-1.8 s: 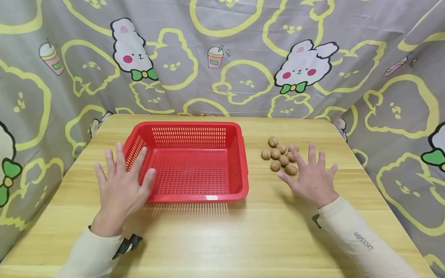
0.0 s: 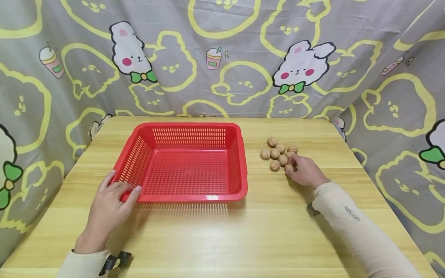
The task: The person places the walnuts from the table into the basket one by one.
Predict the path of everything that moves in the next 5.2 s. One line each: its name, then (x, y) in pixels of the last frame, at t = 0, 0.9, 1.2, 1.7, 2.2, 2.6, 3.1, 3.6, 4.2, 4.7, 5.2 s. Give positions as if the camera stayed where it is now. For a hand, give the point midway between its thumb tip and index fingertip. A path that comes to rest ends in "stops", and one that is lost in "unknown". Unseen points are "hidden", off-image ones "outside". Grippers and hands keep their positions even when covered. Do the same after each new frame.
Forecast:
brown walnut: (289, 168) (287, 157) (283, 152) (275, 144) (263, 139) (253, 137) (238, 134) (220, 132) (203, 140) (202, 156) (210, 168)
right hand: (290, 169) (286, 156) (283, 152) (273, 144) (260, 139) (250, 137) (234, 135) (217, 133) (201, 139) (201, 161) (203, 162)

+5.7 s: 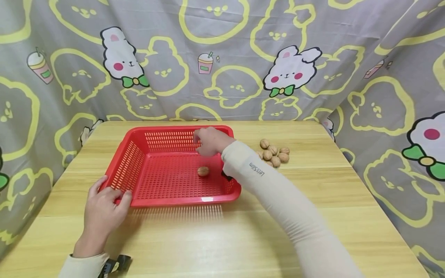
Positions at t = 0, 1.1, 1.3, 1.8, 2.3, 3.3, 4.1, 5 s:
brown walnut: (284, 158) (284, 158) (284, 158) (284, 158) (283, 157) (283, 155) (277, 143) (270, 134)
right hand: (195, 147) (256, 132) (268, 136) (284, 150) (284, 156) (283, 154) (278, 142) (267, 132)

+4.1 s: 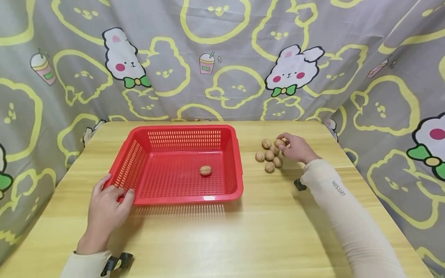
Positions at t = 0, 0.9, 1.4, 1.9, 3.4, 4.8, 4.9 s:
brown walnut: (280, 144) (272, 135) (263, 128) (251, 124) (205, 131) (198, 179) (198, 179)
right hand: (280, 142) (269, 133) (259, 127) (247, 124) (198, 132) (197, 185) (197, 185)

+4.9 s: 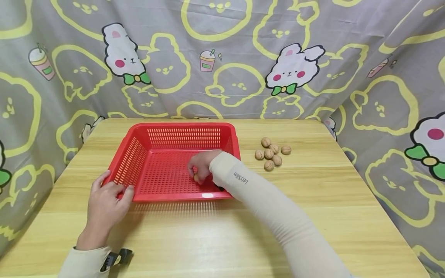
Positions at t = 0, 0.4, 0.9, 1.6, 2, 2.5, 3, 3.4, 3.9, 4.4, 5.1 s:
right hand: (196, 182) (197, 185) (193, 173) (203, 137) (224, 124) (255, 122) (280, 132) (286, 141) (285, 148) (286, 149) (282, 141)

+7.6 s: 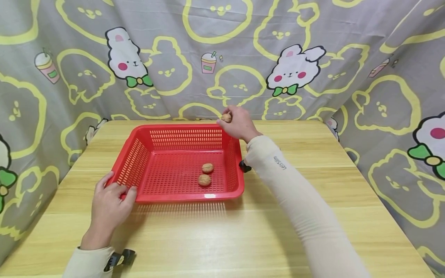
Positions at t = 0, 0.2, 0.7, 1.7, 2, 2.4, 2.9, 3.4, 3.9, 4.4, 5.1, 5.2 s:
brown walnut: (227, 117) (222, 118) (212, 126) (206, 140) (207, 149) (209, 158) stops
right hand: (220, 119) (215, 119) (207, 127) (202, 142) (203, 149) (205, 157) (203, 151) (204, 136) (226, 126) (248, 126) (268, 133) (271, 135)

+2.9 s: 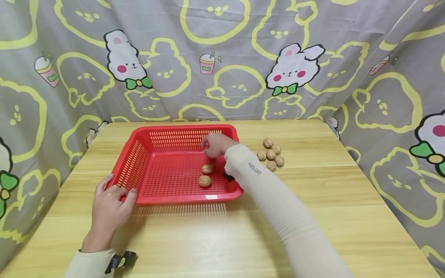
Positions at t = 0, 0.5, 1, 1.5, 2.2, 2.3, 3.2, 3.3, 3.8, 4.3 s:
right hand: (203, 152) (204, 137) (226, 127) (248, 126) (268, 133) (271, 135) (275, 146) (275, 147) (277, 143) unknown

